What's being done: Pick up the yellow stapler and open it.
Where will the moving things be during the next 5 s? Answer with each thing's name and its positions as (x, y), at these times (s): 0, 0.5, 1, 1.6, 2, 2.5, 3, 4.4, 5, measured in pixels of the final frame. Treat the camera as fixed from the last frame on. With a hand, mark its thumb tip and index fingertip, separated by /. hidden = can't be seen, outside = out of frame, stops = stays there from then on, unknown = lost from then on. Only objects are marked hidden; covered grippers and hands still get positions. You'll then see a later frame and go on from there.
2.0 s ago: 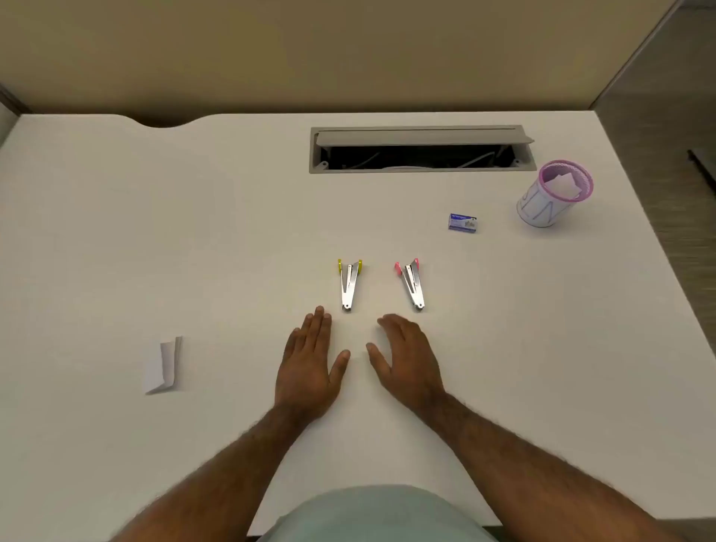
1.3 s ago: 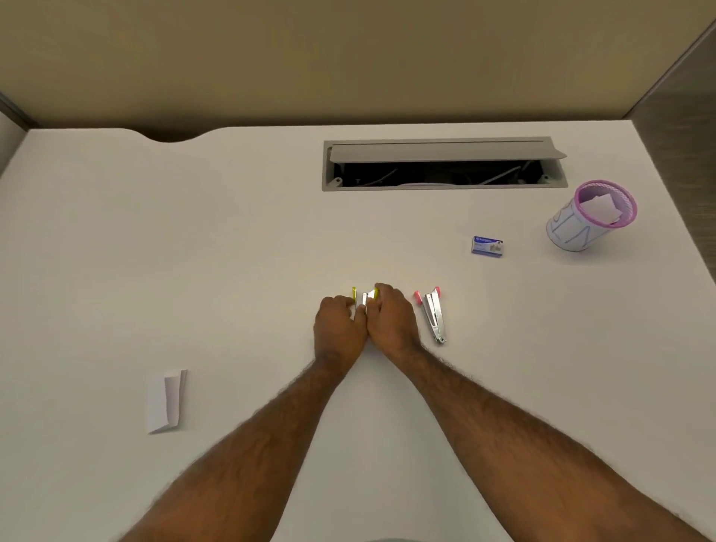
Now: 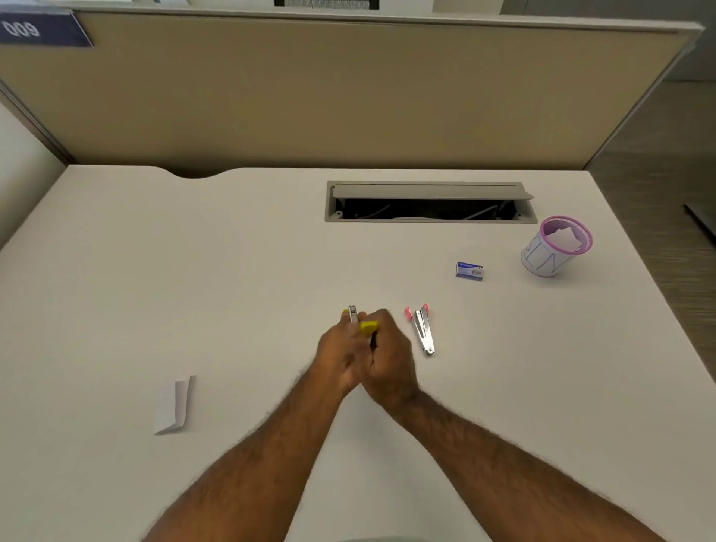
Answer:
yellow stapler: (360, 326) (345, 349) (355, 366) (351, 354) (358, 364) (357, 364) (361, 382) (356, 381) (349, 382)
left hand: (356, 313)/(366, 323) (342, 299)/(366, 310) (353, 305)/(376, 315) (345, 302)/(368, 316) (357, 306)/(385, 319) (356, 305)/(376, 316) (360, 322)/(380, 340) (369, 323)/(377, 348) (367, 324)/(376, 348)
right hand: (352, 322)/(365, 334) (334, 382)/(348, 365) (357, 319)/(353, 304) (345, 339)/(355, 347) (367, 317)/(363, 305) (361, 324)/(354, 309) (365, 345)/(364, 339) (372, 352)/(372, 354) (363, 354)/(364, 348)

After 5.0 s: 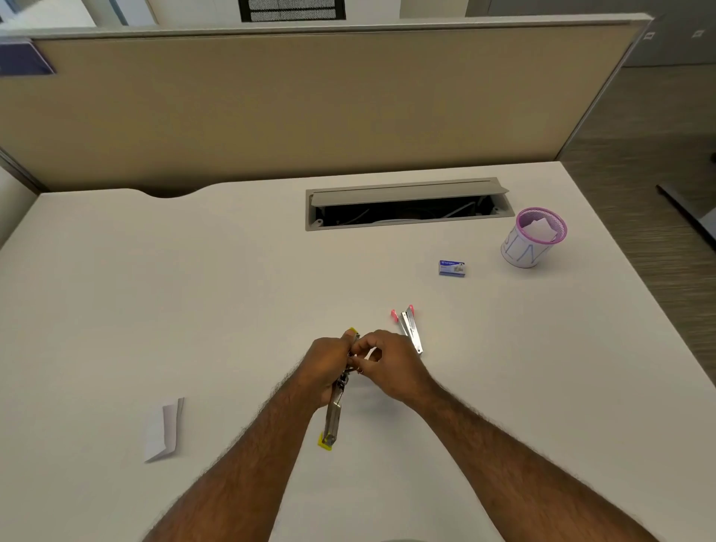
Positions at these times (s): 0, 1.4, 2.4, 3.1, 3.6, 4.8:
yellow stapler: (338, 390) (385, 336) (335, 339) (338, 338) (354, 327) (366, 395)
left hand: (352, 330)/(363, 353) (385, 336)/(373, 339) (328, 317)/(352, 327) (332, 315)/(357, 324) (355, 320)/(373, 324) (334, 404)/(331, 394)
right hand: (350, 361)/(351, 355) (370, 350)/(352, 345) (480, 275)/(476, 275) (517, 214)/(511, 212) (344, 324)/(358, 337) (397, 400)/(403, 387)

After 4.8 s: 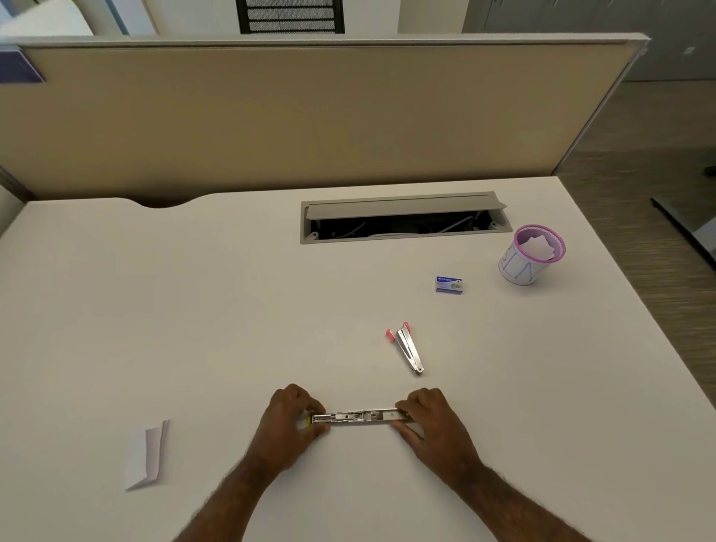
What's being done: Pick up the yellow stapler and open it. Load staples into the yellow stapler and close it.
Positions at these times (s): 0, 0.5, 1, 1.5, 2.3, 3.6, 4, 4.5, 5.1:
left hand: (326, 427)/(323, 418) (310, 370)/(316, 374) (321, 363)/(315, 340) (320, 363)/(313, 338) (317, 367)/(312, 338) (318, 367)/(312, 338) (318, 366)/(313, 338) (317, 365)/(312, 337) (305, 374)/(305, 344)
right hand: (391, 425)/(398, 410) (407, 351)/(404, 350) (383, 360)/(380, 368) (384, 358)/(382, 350) (393, 371)/(388, 376) (382, 367)/(375, 370) (390, 381)/(380, 379) (403, 393)/(380, 375) (474, 416)/(453, 383)

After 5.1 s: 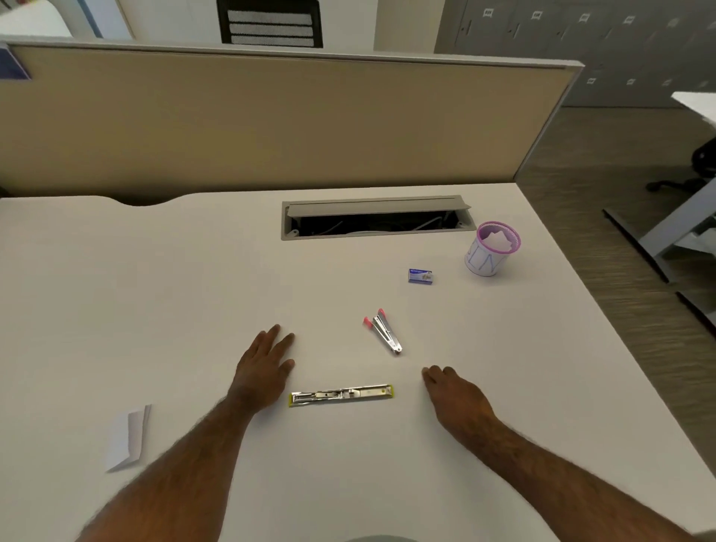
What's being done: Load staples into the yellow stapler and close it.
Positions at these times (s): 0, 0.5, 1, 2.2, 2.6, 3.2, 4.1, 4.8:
left hand: (287, 358)/(287, 332) (277, 387)/(268, 358) (274, 409)/(266, 376) (276, 410)/(269, 380) (277, 412)/(269, 382) (278, 414)/(272, 383) (281, 356)/(267, 329) (283, 330)/(267, 308)
right hand: (444, 390)/(425, 363) (459, 387)/(450, 380) (468, 399)/(461, 394) (463, 441)/(461, 440) (498, 475)/(536, 496) outside (518, 257)/(517, 266) (517, 217)/(515, 222)

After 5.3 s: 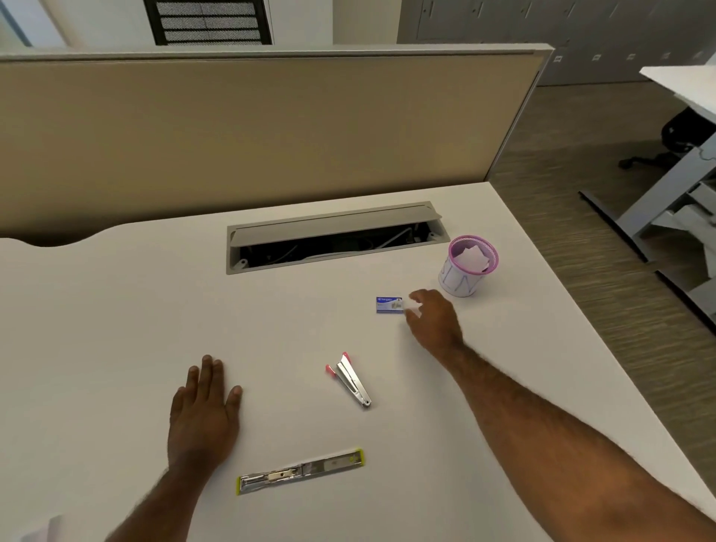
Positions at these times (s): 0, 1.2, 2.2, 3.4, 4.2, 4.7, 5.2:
small blue staple box: (390, 304) (349, 522) outside outside outside outside outside
left hand: (232, 390)/(212, 363) outside/(349, 506) outside outside/(324, 532) stops
right hand: (410, 312)/(413, 298) (357, 541)/(349, 514) outside outside outside (380, 529)/(372, 532) outside

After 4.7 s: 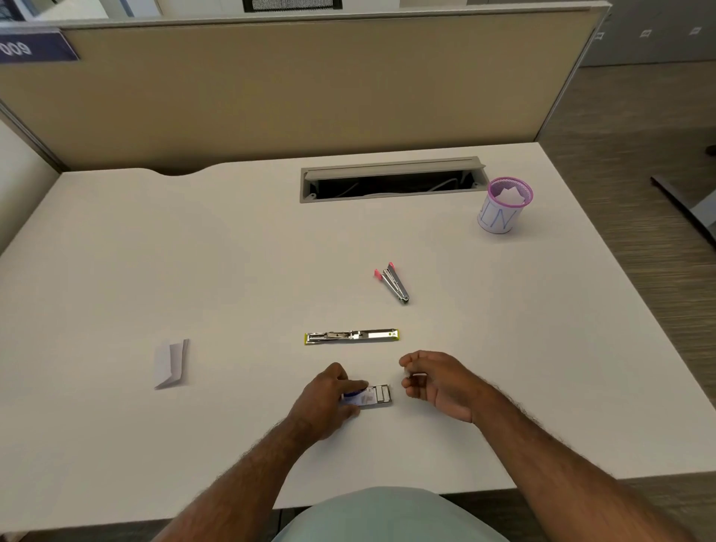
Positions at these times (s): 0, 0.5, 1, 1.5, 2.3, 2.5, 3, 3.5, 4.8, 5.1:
small blue staple box: (366, 396) (366, 396) (372, 392) (391, 382) (438, 285) (440, 249) (436, 229) (435, 226) stops
small strip of staples: (415, 374) hidden hidden hidden hidden hidden hidden hidden (363, 317) (346, 323)
left hand: (361, 402)/(367, 375) (363, 403)/(369, 376) (371, 398)/(376, 371) (393, 385)/(395, 369) (341, 286)/(322, 268) (296, 293)/(276, 273) (295, 294)/(276, 273) (294, 295)/(276, 274) (326, 300)/(333, 304) (332, 286)/(344, 288)
right hand: (408, 369)/(402, 368) (386, 389)/(399, 402) (386, 384)/(394, 394) (386, 385)/(399, 384) (424, 292)/(448, 295) (427, 255)/(450, 257) (428, 233)/(447, 228) (435, 225)/(438, 231) (363, 316)/(346, 301) (348, 319)/(326, 304)

